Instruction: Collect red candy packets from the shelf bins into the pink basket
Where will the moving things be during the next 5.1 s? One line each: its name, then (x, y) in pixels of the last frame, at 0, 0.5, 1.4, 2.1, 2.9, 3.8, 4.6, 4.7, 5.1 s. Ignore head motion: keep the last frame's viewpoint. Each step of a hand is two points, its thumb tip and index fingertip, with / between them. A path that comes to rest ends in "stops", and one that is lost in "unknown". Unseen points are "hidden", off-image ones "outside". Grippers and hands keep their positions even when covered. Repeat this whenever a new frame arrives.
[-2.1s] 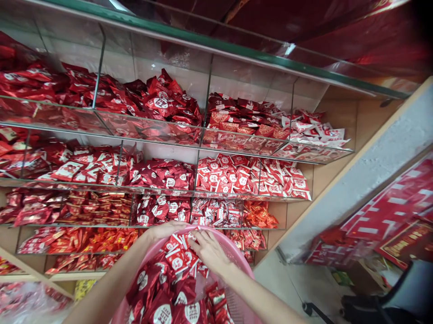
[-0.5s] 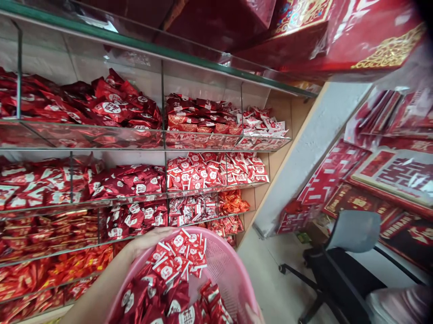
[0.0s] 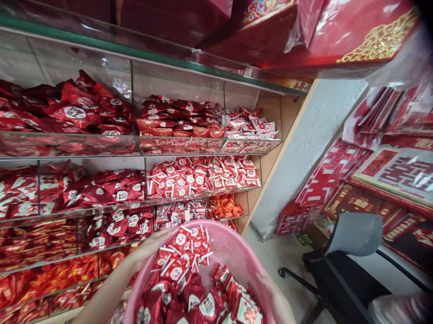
pink plastic basket: (200, 283) (234, 264) (240, 256) (239, 246) (236, 246) (237, 251) (235, 252) (235, 251) (235, 246)
red and white candy packet: hidden hidden hidden hidden (252, 170) (254, 172) (234, 228) stops
left hand: (172, 234)/(177, 229) (193, 233)/(194, 229) (212, 213)/(211, 211) (227, 209)/(223, 216) stops
right hand: (256, 272)/(248, 265) (268, 237)/(258, 232) (270, 234)/(258, 223) (269, 223)/(257, 219) (252, 170)/(246, 168) (260, 169)/(255, 169) (240, 219)/(235, 222) (239, 220)/(234, 224) (236, 212)/(233, 214)

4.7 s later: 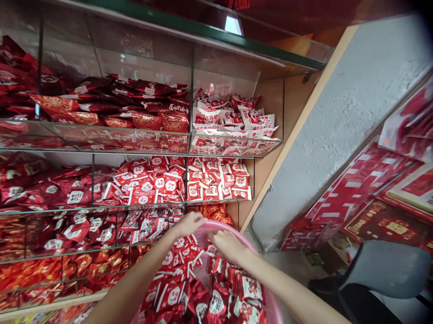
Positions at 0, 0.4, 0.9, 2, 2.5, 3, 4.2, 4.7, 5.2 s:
pink plastic basket: (206, 281) (208, 274) (210, 270) (210, 274) (210, 278) (209, 270) (210, 267) (210, 269) (209, 273)
red and white candy packet: (241, 193) (241, 193) (238, 193) (251, 181) (221, 244) (219, 249) (226, 249) stops
right hand: (219, 240)/(213, 242) (214, 230)/(212, 231) (249, 195)/(242, 189) (258, 188)/(252, 181) (229, 236)/(225, 242) (228, 243)/(225, 250) (222, 166)/(221, 173) (222, 164)/(220, 173) (234, 172)/(230, 178)

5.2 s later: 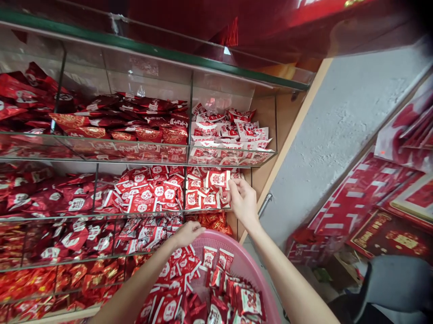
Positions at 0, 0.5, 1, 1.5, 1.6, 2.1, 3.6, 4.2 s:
pink plastic basket: (207, 286) (207, 295) (208, 293) (208, 293) (208, 292) (208, 286) (209, 279) (208, 281)
red and white candy packet: (218, 179) (220, 254) (214, 254) (208, 252) (207, 253) (207, 257) stops
right hand: (231, 181)/(228, 187) (221, 246)/(223, 252) (216, 245)/(218, 253) (212, 243)/(210, 248) (210, 243)/(209, 247) (228, 235)/(224, 242) (212, 189)/(213, 178) (212, 186)/(214, 175)

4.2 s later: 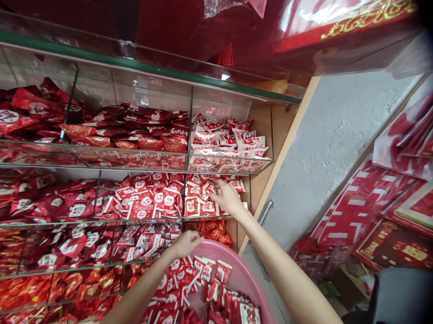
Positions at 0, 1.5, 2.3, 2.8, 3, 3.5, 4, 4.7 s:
pink plastic basket: (206, 293) (206, 305) (206, 297) (206, 295) (207, 294) (207, 292) (207, 295) (207, 308)
red and white candy packet: (210, 190) (206, 250) (210, 265) (212, 272) (212, 272) (212, 272) (212, 272) hidden
red and white candy packet: hidden hidden hidden hidden (208, 208) (208, 205) (203, 201) (213, 268)
right hand: (211, 193)/(214, 182) (210, 260)/(205, 239) (216, 267)/(207, 258) (210, 213)/(207, 211) (207, 192)/(208, 197) (204, 191)/(206, 195) (207, 192)/(209, 197) (223, 265)/(225, 274)

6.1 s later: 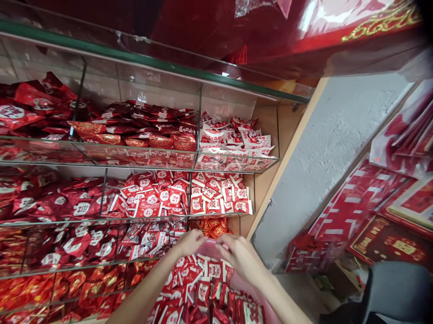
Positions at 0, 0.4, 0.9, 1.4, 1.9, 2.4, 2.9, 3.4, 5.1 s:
pink plastic basket: (212, 292) (212, 290) (212, 291) (212, 291) (212, 297) (212, 303) (212, 298) (212, 296) (212, 305)
red and white candy packet: hidden hidden (210, 189) (215, 182) (215, 242) (209, 278) (202, 286) stops
right hand: (219, 244)/(216, 248) (207, 202)/(206, 200) (212, 188)/(210, 192) (221, 181)/(216, 182) (220, 233)/(217, 239) (212, 267)/(215, 269) (209, 272)/(212, 274) (222, 244)/(222, 252) (217, 235)/(219, 243)

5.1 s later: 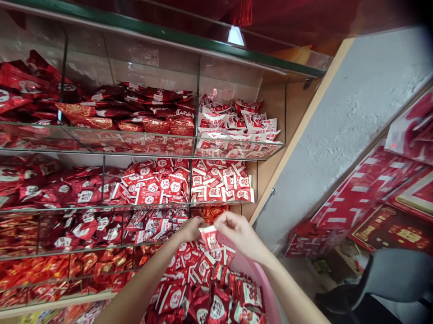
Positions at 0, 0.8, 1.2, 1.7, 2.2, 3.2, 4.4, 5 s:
pink plastic basket: (212, 284) (211, 274) (212, 273) (212, 271) (212, 268) (212, 267) (214, 269) (212, 271)
red and white candy packet: (210, 238) (214, 253) stops
red and white candy packet: hidden hidden hidden hidden hidden hidden (210, 175) (216, 186)
right hand: (217, 222)/(219, 230) (214, 232)/(217, 241) (225, 234)/(225, 244) (233, 235)/(231, 242) (208, 181)/(209, 186) (195, 166)/(193, 170) (212, 173)/(212, 176) (217, 183)/(218, 186)

